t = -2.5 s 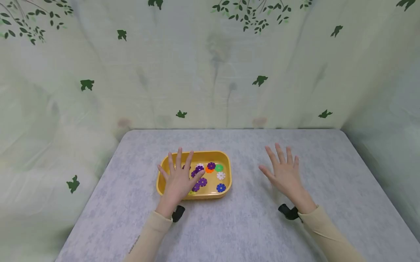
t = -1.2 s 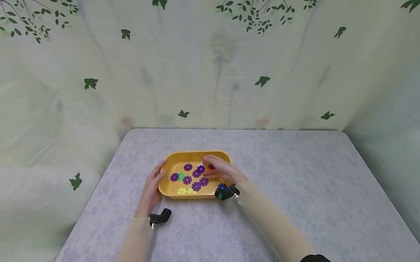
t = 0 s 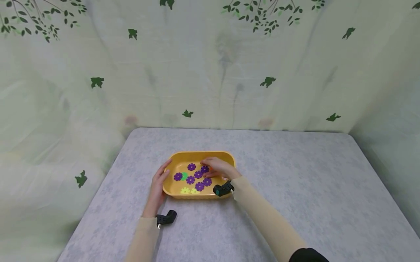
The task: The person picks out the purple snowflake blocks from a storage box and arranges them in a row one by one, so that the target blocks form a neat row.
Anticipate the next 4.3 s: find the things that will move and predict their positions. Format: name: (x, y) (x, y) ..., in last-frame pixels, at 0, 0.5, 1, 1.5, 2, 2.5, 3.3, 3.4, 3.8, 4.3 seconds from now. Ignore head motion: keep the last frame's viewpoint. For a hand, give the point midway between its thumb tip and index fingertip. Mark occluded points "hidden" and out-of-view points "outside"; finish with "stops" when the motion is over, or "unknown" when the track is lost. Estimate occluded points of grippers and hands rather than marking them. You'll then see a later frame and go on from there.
purple snowflake block: (205, 170) (205, 170) (207, 170) (217, 164) (246, 166) (251, 175) stops
right hand: (196, 162) (197, 164) (201, 167) (211, 158) (241, 162) (247, 171) (223, 158) (215, 161) (199, 172) (198, 177)

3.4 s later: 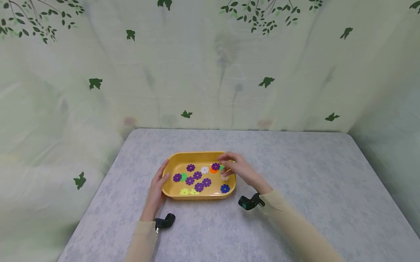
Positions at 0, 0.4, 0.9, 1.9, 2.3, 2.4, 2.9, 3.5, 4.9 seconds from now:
purple snowflake block: (207, 183) (207, 183) (206, 183) (213, 171) (249, 166) (255, 169) (263, 177) hidden (263, 177)
right hand: (214, 161) (197, 173) (197, 178) (207, 167) (243, 162) (250, 165) (258, 172) (228, 159) (192, 185)

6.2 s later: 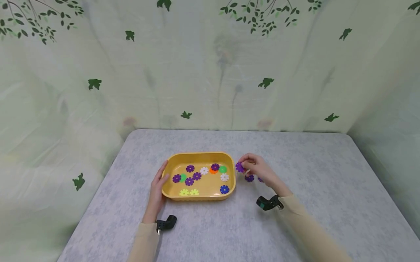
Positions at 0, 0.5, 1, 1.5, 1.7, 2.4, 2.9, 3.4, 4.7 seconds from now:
purple snowflake block: (240, 167) (273, 174) (275, 179) stops
purple snowflake block: (197, 176) (197, 176) (197, 176) (197, 176) (197, 176) (197, 176) (197, 176) (198, 176) (229, 160)
right hand: (234, 163) (267, 170) (270, 172) (234, 161) (216, 161) (188, 169) (188, 172) (191, 175) (223, 156)

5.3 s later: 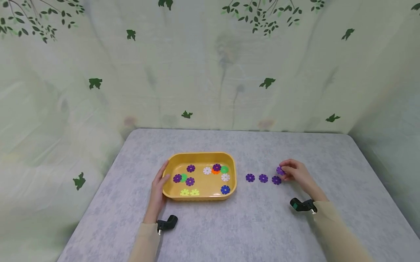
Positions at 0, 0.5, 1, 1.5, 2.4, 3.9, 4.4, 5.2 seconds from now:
purple snowflake block: (280, 170) (289, 180) stops
purple snowflake block: (190, 182) (190, 182) (190, 182) (190, 182) (190, 182) (201, 169) (230, 165) (292, 174)
right hand: (274, 166) (282, 175) (256, 162) (210, 160) (181, 174) (193, 166) (223, 161) (286, 170)

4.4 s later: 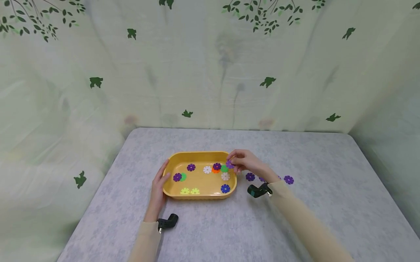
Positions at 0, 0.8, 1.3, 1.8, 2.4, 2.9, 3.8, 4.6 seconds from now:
purple snowflake block: (230, 164) (292, 174) (301, 180) stops
purple snowflake block: (217, 167) (217, 167) (217, 167) (217, 167) (217, 167) (215, 167) (210, 167) (259, 163)
right hand: (223, 160) (286, 169) (294, 175) (267, 162) (217, 158) (206, 161) (204, 165) (251, 159)

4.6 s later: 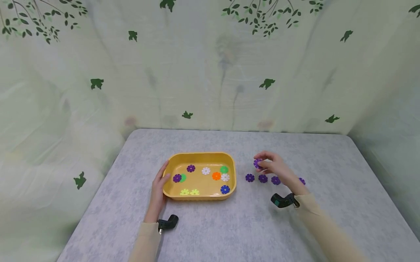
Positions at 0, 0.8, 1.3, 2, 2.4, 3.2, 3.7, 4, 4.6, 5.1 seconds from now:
purple snowflake block: (258, 164) (310, 178) (312, 183) stops
purple snowflake block: (191, 168) (191, 168) (191, 168) (191, 168) (191, 168) (190, 169) (196, 167) (200, 166) (232, 156) (279, 165)
right hand: (250, 160) (302, 173) (305, 176) (233, 157) (198, 159) (183, 168) (186, 170) (192, 167) (222, 156) (270, 162)

